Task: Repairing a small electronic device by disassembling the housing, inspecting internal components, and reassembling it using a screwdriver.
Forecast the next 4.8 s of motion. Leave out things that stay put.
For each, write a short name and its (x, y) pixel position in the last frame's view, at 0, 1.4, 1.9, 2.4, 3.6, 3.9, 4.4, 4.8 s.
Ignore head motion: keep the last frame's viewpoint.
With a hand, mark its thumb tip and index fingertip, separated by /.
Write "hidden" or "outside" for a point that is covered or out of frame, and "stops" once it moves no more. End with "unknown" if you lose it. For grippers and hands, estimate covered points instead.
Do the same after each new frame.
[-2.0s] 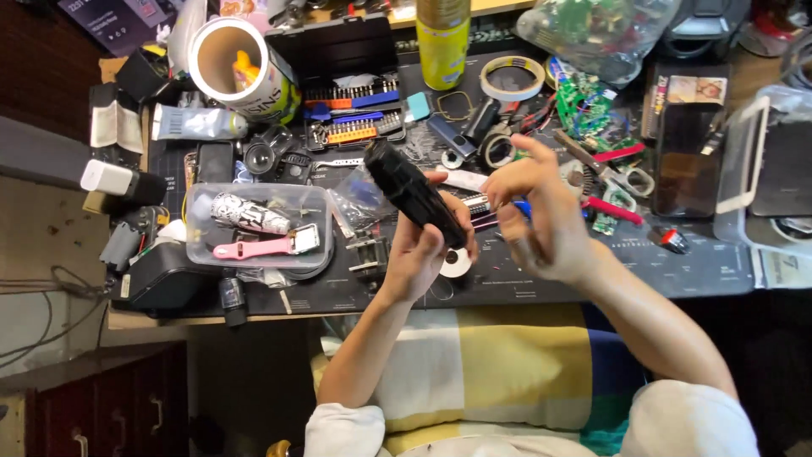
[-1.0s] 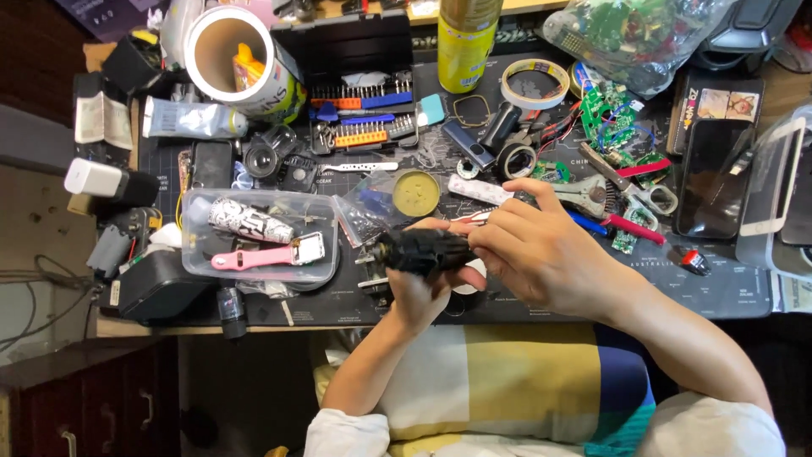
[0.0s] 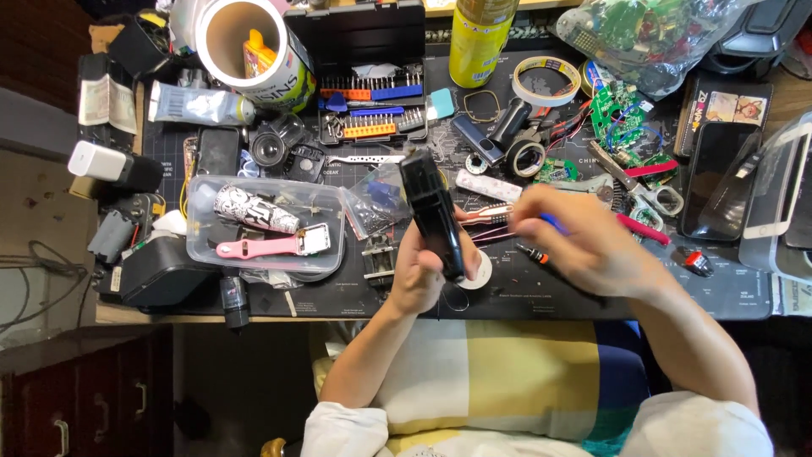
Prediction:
black hair trimmer body: (433, 213) (466, 222) (464, 222) (459, 211) (445, 165) (447, 163) (463, 155) (464, 152)
orange and black screwdriver: (538, 255) (512, 232) (492, 237) (492, 241) hidden hidden hidden hidden
left hand: (428, 265)/(465, 217) (443, 237)/(494, 226) (443, 238)/(482, 240) (436, 216)/(482, 221) (420, 185)/(444, 219) (440, 217)/(455, 217) (443, 218)/(451, 224) (440, 228)/(458, 194)
right hand: (518, 231)/(511, 237) (502, 253)/(528, 205) (486, 254)/(498, 220) (488, 241)/(479, 228) (509, 219)/(460, 235) (523, 249)/(452, 247) (515, 250)/(449, 257) (540, 250)/(461, 254)

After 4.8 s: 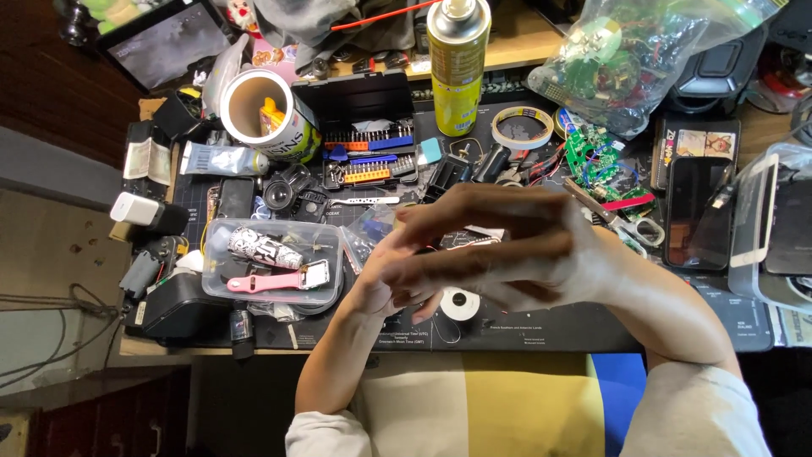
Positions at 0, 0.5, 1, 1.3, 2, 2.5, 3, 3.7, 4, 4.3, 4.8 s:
black hair trimmer body: (440, 190) (437, 194) (446, 184) (442, 186) (448, 186) (440, 197) (440, 194) (440, 199) (444, 195) (438, 208) (413, 232)
orange and black screwdriver: hidden hidden (420, 255) (422, 260) (418, 257) (421, 255) (424, 253) (421, 266) (420, 271) (479, 241) (593, 182)
left hand: (419, 258)/(440, 228) (411, 248)/(447, 228) (424, 255)/(437, 262) (422, 238)/(436, 255) (434, 239)/(430, 256) (434, 234)/(438, 241) (394, 235)/(403, 234) (430, 239)/(448, 226) (433, 243)/(454, 222) (433, 249)/(456, 221) (422, 263)/(435, 217)
right hand: (454, 261)/(393, 266) (453, 256)/(395, 272) (449, 282)/(388, 276) (458, 294)/(386, 283) (444, 302)/(382, 284) (459, 246)/(383, 272) (451, 276)/(392, 276) (468, 268)/(391, 292) (446, 289)/(388, 296) (511, 318)/(458, 305) (617, 189)/(679, 144)

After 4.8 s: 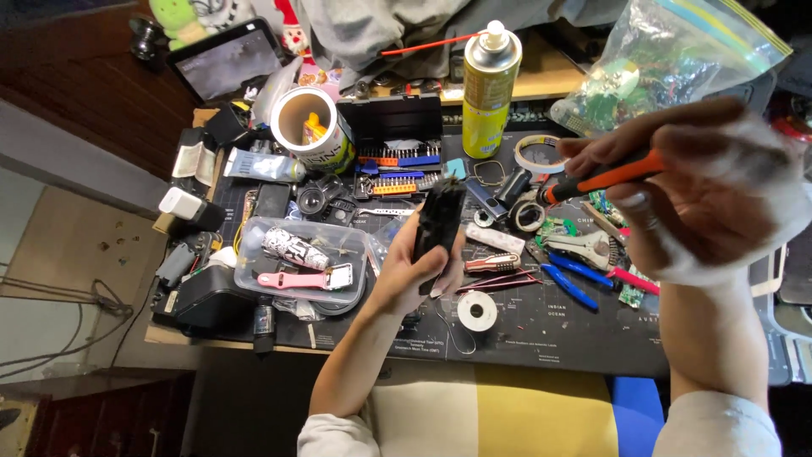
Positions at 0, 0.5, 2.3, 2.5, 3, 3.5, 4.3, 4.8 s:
black hair trimmer body: (438, 231) (426, 240) (153, 322) (139, 357) (158, 367) (176, 342) (213, 327) (258, 288)
orange and black screwdriver: (606, 176) (588, 172) (338, 215) (317, 225) (403, 190) (453, 187) (312, 221) (366, 212)
black and white patterned trimmer shell: (294, 248) (294, 248) (294, 248) (289, 242) (359, 210) (404, 213) stops
left hand: (445, 258)/(458, 220) (427, 241)/(456, 232) (197, 317)/(202, 306) (166, 367)/(169, 334) (178, 377)/(188, 356) (191, 356)/(206, 337) (216, 341)/(175, 301) (267, 320)/(274, 283)
right hand: (628, 186)/(679, 140) (602, 179)/(638, 141) (340, 252)/(313, 242) (307, 268)/(331, 239) (378, 237)/(384, 204) (430, 218)/(421, 181) (325, 228)/(285, 218) (383, 204)/(360, 185)

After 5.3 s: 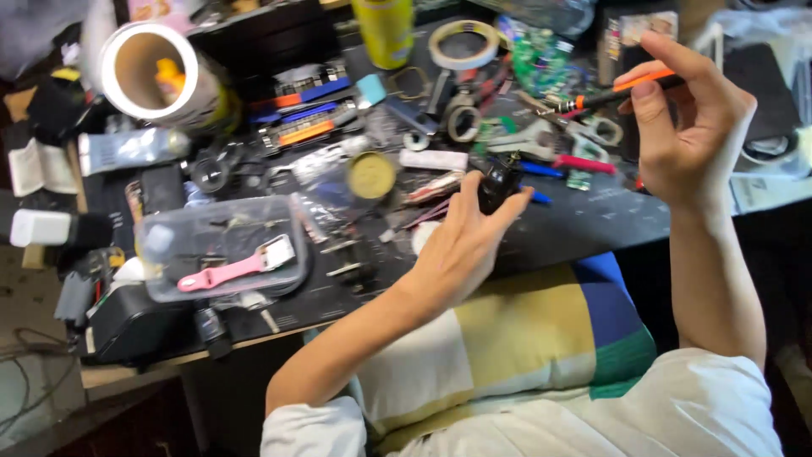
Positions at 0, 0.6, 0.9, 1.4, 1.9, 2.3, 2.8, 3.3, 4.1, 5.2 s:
black hair trimmer body: (496, 182) (491, 163) (479, 154) (484, 172) (457, 184) (445, 195) (409, 214) (388, 218) (389, 214) (400, 206)
orange and black screwdriver: (612, 93) (656, 123) (600, 164) (598, 165) (583, 202) (533, 212) (501, 232) (483, 239) stops
left hand: (493, 221)/(532, 187) (493, 216)/(523, 178) (492, 196)/(521, 183) (503, 202)/(504, 200) (456, 200)/(457, 143) (438, 236)/(401, 146) (383, 272)/(382, 156) (365, 280)/(358, 166) (426, 251)/(359, 174) (437, 245)/(371, 168)
right hand: (642, 77)/(643, 44) (681, 112)/(682, 80) (617, 152)/(631, 110) (614, 158)/(622, 118) (605, 209)/(633, 160) (551, 227)/(580, 196) (529, 240)/(555, 225) (509, 250)/(540, 239) (501, 249)/(510, 218) (503, 229)/(475, 213)

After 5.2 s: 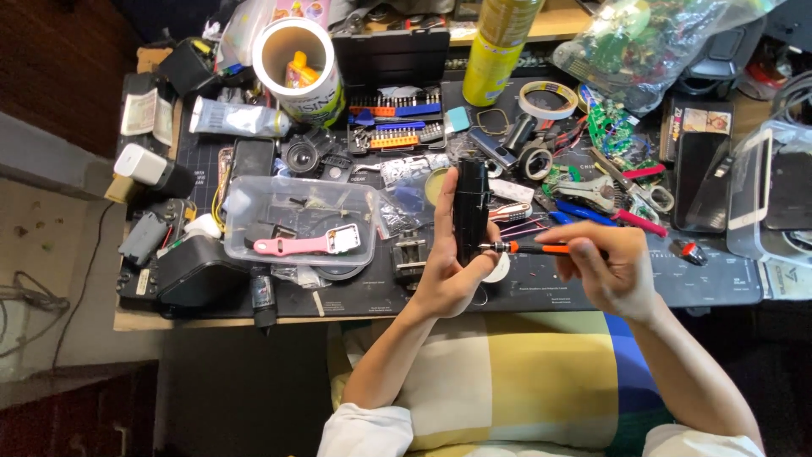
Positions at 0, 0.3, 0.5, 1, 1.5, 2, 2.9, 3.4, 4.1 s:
black hair trimmer body: (471, 211) (492, 207) (519, 203) (542, 204) (555, 199) (530, 204) (525, 203) stops
orange and black screwdriver: (543, 249) (560, 247) (592, 242) (633, 255) (626, 256) (620, 252) (610, 257) (627, 263) (618, 262)
left hand: (496, 254)/(454, 172) (505, 249)/(475, 157) (516, 248)/(523, 162) (544, 237)/(537, 170) (578, 239)/(588, 229) (539, 231)/(540, 234) (549, 239)/(554, 233) (541, 244)/(541, 242) (544, 241)/(547, 240)
right hand: (573, 243)/(542, 229) (580, 239)/(552, 231) (585, 247)/(583, 236) (639, 258)/(644, 250) (629, 260)/(638, 249) (621, 254)/(625, 251) (618, 257)/(624, 254) (625, 272)/(637, 261) (614, 272)/(629, 260)

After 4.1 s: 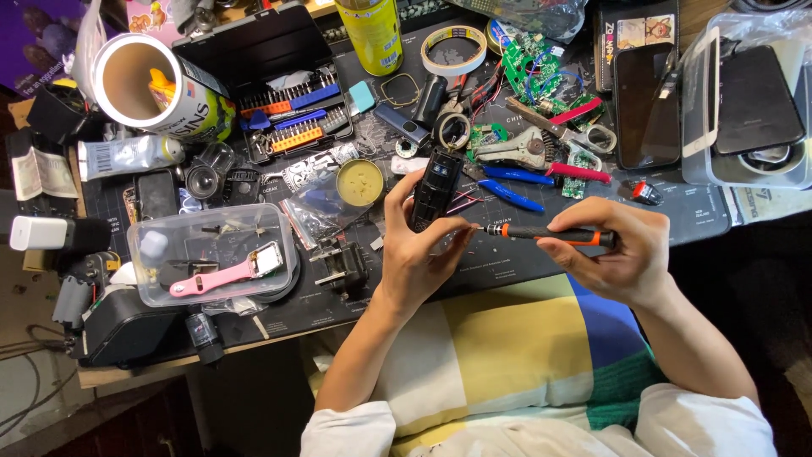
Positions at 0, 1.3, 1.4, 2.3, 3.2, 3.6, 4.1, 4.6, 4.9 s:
black hair trimmer body: (435, 190) (431, 202) (429, 201) (433, 204) (433, 203) (424, 199) stops
orange and black screwdriver: (546, 234) (535, 238) (531, 243) (514, 244) (501, 245) (500, 240) (498, 235) (494, 232) (491, 236)
left hand: (467, 222)/(467, 223) (449, 248)/(405, 164) (446, 247)/(402, 164) (451, 250)/(412, 170) (453, 243)/(418, 171) (448, 237)/(405, 168) stops
right hand: (541, 246)/(558, 228) (540, 248)/(556, 237) (536, 251)/(551, 240) (511, 246)/(521, 243) (534, 262)/(516, 258) (512, 261)/(518, 232) (510, 250)/(513, 225) (512, 248)/(511, 222) (508, 252)/(500, 225)

